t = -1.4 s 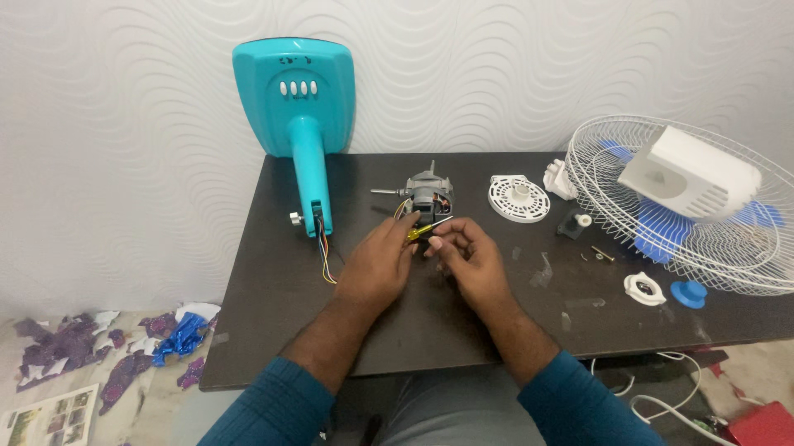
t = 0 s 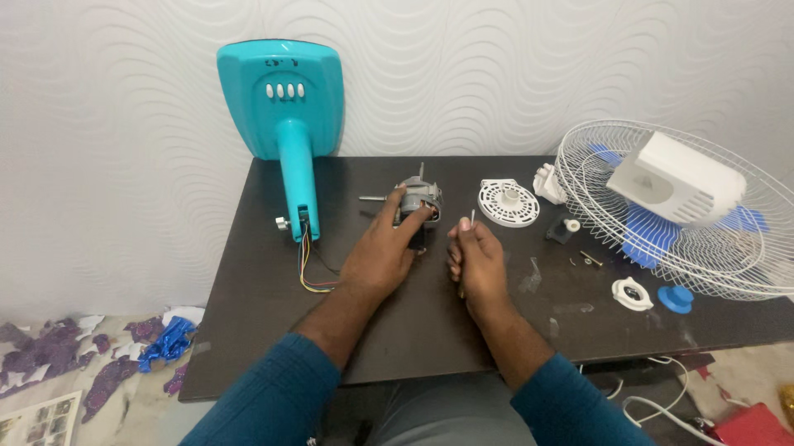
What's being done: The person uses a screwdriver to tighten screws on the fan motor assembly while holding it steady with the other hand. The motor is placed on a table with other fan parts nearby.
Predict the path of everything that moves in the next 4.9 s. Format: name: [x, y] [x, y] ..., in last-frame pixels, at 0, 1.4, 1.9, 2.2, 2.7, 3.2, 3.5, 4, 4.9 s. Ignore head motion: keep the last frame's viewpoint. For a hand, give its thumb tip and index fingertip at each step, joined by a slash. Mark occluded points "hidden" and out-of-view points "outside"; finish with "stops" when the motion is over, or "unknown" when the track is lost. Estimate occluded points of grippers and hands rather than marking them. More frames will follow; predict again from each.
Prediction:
yellow-handled screwdriver: [470, 225] [434, 239] [447, 234] [447, 232] [457, 235] [458, 235] [455, 234] [468, 234] [475, 232]
left hand: [414, 253]/[433, 204] [409, 240]/[406, 187] [407, 243]/[412, 187] [413, 242]/[415, 189] [425, 242]/[412, 203] [421, 248]/[410, 219] [421, 247]/[409, 219] [427, 252]/[412, 218] [422, 252]/[409, 234]
right hand: [465, 222]/[453, 239] [427, 250]/[425, 220] [440, 241]/[435, 213] [434, 243]/[436, 220] [439, 239]/[443, 232] [440, 237]/[442, 230] [437, 239]/[440, 233] [452, 232]/[451, 225] [461, 232]/[457, 228]

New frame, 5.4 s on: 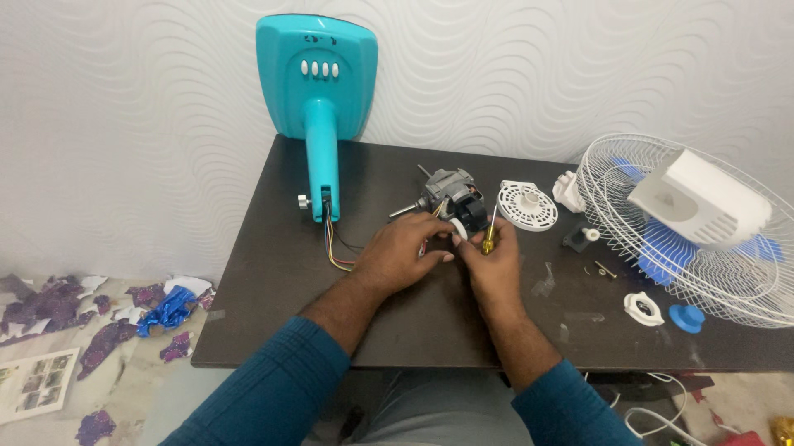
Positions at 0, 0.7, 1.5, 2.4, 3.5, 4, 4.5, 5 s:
yellow-handled screwdriver: [490, 234] [493, 236] [469, 267] [429, 221] [434, 241] stops
left hand: [449, 260]/[449, 231] [444, 255]/[451, 226] [470, 264]/[477, 220] [425, 236]/[429, 223] [427, 247]/[433, 238] stops
right hand: [458, 241]/[481, 221] [461, 237]/[484, 217] [473, 233]/[471, 220] [444, 249]/[481, 209] [454, 240]/[482, 207] stops

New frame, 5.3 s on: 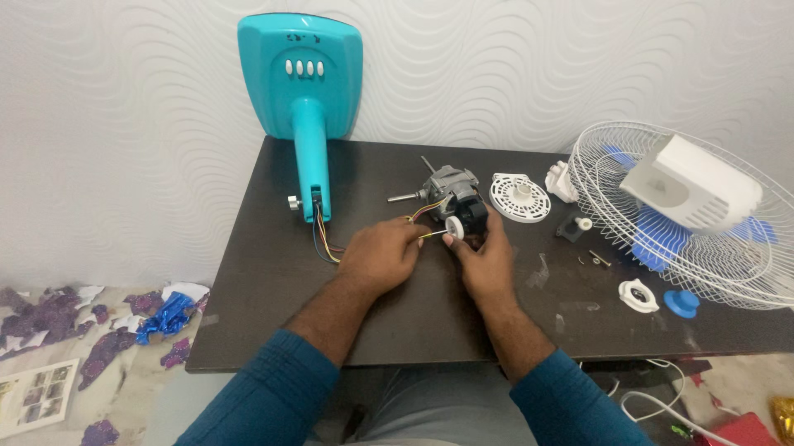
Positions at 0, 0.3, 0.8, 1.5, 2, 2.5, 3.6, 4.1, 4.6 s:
yellow-handled screwdriver: [426, 235] [426, 235] [426, 237] [424, 237] [425, 239] [424, 239] [411, 224] [399, 215] [436, 237]
left hand: [420, 241]/[426, 232] [420, 244]/[428, 232] [430, 245]/[416, 237] [432, 245]/[420, 226] [429, 244]/[417, 231] [432, 246]/[417, 235] [419, 228]/[402, 220] [417, 215]/[407, 206] [434, 229]/[429, 220]
right hand: [447, 237]/[474, 205] [449, 237]/[475, 203] [452, 236]/[476, 204] [452, 236]/[478, 204] [452, 239]/[478, 207] [451, 236]/[475, 204] [448, 240]/[478, 204] [466, 220]/[476, 205] [426, 245]/[443, 225]

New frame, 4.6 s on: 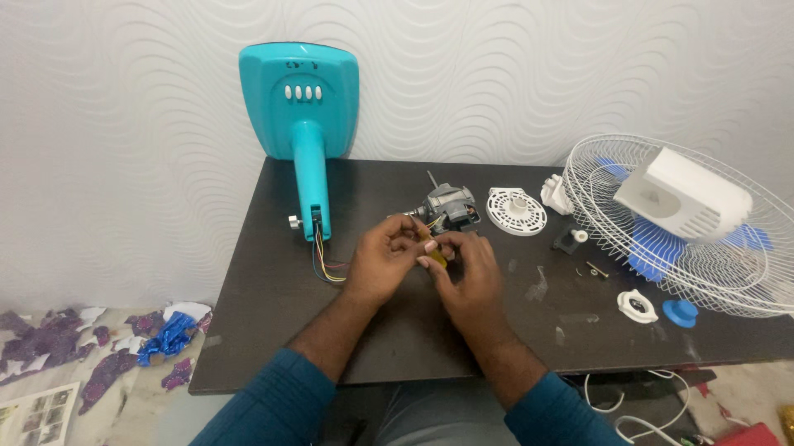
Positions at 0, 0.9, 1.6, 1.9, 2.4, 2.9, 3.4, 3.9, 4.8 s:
grey and black fan motor assembly: [452, 213] [452, 213] [446, 217] [444, 216] [444, 217] [439, 217] [435, 217] [428, 215] [409, 210]
yellow-handled screwdriver: [433, 251] [461, 225] [483, 224] [492, 225] [482, 223] [480, 224] [478, 225] [476, 223] [446, 234]
left hand: [431, 244]/[425, 235] [429, 241]/[428, 221] [440, 268]/[437, 218] [436, 267]/[434, 220] [445, 268]/[435, 223] [435, 258]/[420, 226] [433, 248]/[420, 205] [416, 234]/[412, 197] [382, 227]/[385, 194]
right hand: [423, 260]/[439, 240] [458, 241]/[467, 236] [479, 234]/[475, 233] [487, 232]/[483, 234] [480, 230]/[475, 234] [477, 231]/[474, 234] [475, 232]/[471, 233] [474, 232]/[470, 235] [447, 249]/[448, 248]

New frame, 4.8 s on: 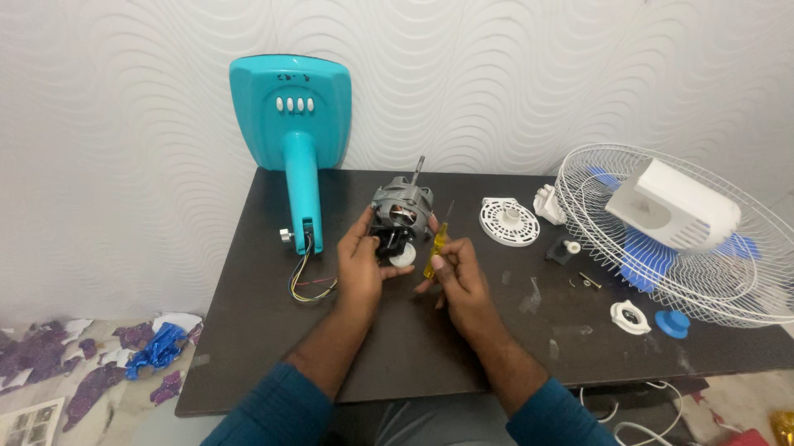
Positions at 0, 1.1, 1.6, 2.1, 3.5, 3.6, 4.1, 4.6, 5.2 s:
yellow-handled screwdriver: [438, 244] [424, 250] [432, 251] [441, 251] [450, 250] [450, 249] [446, 262] stops
left hand: [374, 237]/[376, 203] [380, 234]/[378, 219] [387, 231]/[369, 224] [403, 227]/[364, 200] [429, 264]/[373, 198] [429, 269]/[384, 193] [426, 271]/[393, 198] stops
right hand: [439, 260]/[440, 258] [430, 268]/[429, 243] [436, 265]/[436, 239] [444, 261]/[445, 239] [452, 257]/[452, 240] [454, 257]/[453, 244] [448, 272]/[447, 253] stops

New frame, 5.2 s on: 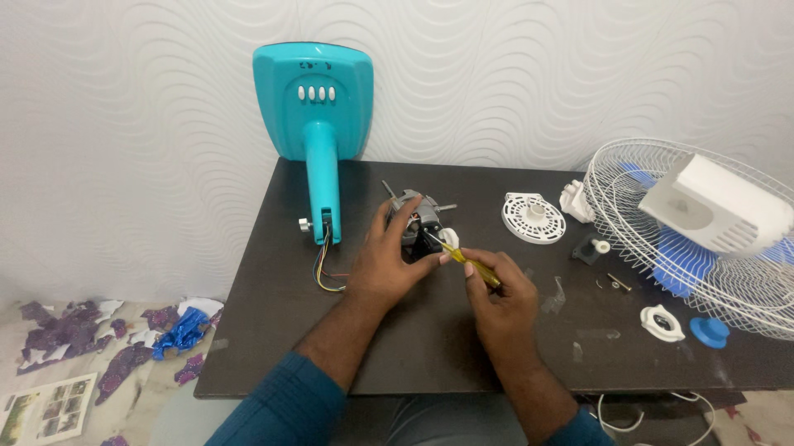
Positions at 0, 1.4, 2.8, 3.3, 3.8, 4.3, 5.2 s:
yellow-handled screwdriver: [464, 259] [459, 261] [457, 257] [457, 259] [456, 259] [450, 261] [444, 261]
right hand: [468, 267]/[464, 250] [456, 266]/[459, 252] [461, 258]/[460, 264] [454, 263]/[460, 263] [457, 264]/[455, 257] [444, 270]/[452, 253] [448, 269]/[448, 251]

